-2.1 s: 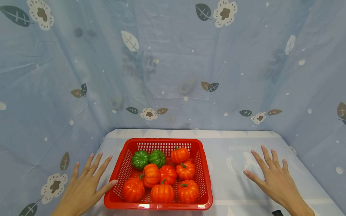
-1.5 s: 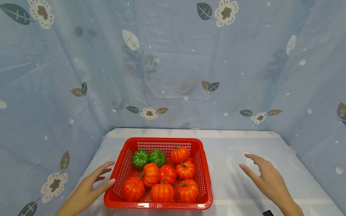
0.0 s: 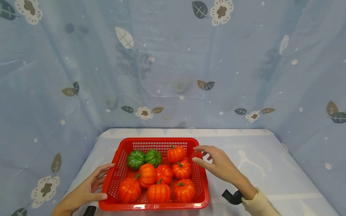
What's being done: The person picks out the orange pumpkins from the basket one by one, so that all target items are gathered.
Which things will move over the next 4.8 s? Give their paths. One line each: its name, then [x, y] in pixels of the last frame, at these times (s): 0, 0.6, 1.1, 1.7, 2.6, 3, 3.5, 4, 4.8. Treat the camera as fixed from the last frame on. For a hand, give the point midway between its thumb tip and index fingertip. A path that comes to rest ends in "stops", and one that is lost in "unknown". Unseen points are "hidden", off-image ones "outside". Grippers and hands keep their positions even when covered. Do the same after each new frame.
small orange pumpkin: [147, 176] [147, 176] [147, 176] [146, 177] [143, 168] [149, 162] [160, 155] [178, 149] [203, 139]
right hand: [191, 156] [166, 158] [142, 171] [137, 178] [138, 169] [142, 162] [154, 155] [174, 147] [199, 138]

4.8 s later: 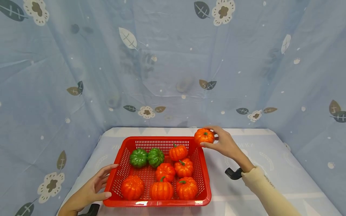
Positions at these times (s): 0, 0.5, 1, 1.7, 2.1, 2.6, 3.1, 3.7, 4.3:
small orange pumpkin: [204, 137] [214, 137] [217, 140] stops
small orange pumpkin: [178, 153] [178, 153] [178, 153] [178, 153] [178, 153] [178, 153] [178, 153] [178, 153] [171, 155]
right hand: [201, 137] [211, 136] [215, 138] [216, 139] [218, 133] [203, 131] [182, 139] [170, 147] [170, 154]

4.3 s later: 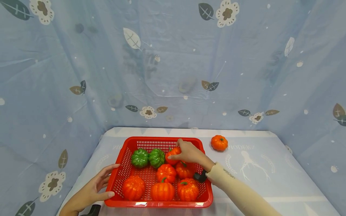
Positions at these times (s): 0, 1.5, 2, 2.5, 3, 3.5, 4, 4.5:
small orange pumpkin: [174, 156] [187, 142] [194, 141] [207, 138] [222, 137] [235, 137] [239, 141] [240, 143]
right hand: [171, 154] [182, 141] [190, 139] [203, 138] [220, 135] [233, 135] [238, 138] [239, 141]

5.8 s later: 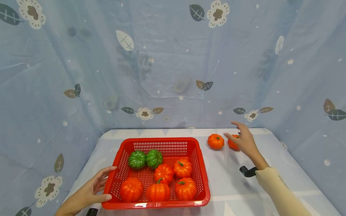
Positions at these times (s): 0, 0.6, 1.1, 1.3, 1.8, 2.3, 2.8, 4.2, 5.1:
small orange pumpkin: [158, 193] [158, 193] [158, 193] [158, 193] [158, 193] [158, 193] [156, 194] [149, 191] [151, 180]
right hand: [227, 129] [199, 135] [177, 146] [169, 152] [158, 169] [159, 188] [150, 192] [145, 187] [146, 181]

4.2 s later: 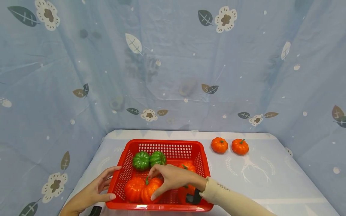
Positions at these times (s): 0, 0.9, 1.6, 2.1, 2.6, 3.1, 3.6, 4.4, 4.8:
small orange pumpkin: [152, 191] [155, 181] [175, 159] [193, 151] [202, 147] [219, 143] [241, 143] [261, 146] [261, 147]
right hand: [149, 187] [150, 181] [171, 159] [189, 151] [199, 146] [217, 142] [241, 141] [261, 144] [261, 146]

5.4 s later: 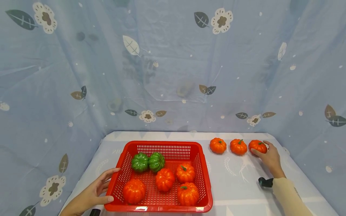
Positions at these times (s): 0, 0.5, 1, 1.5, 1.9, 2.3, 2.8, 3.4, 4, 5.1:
right hand: [259, 145] [248, 134] [221, 132] [198, 136] [183, 143] [170, 153] [161, 172] [161, 183] [154, 175] [155, 186]

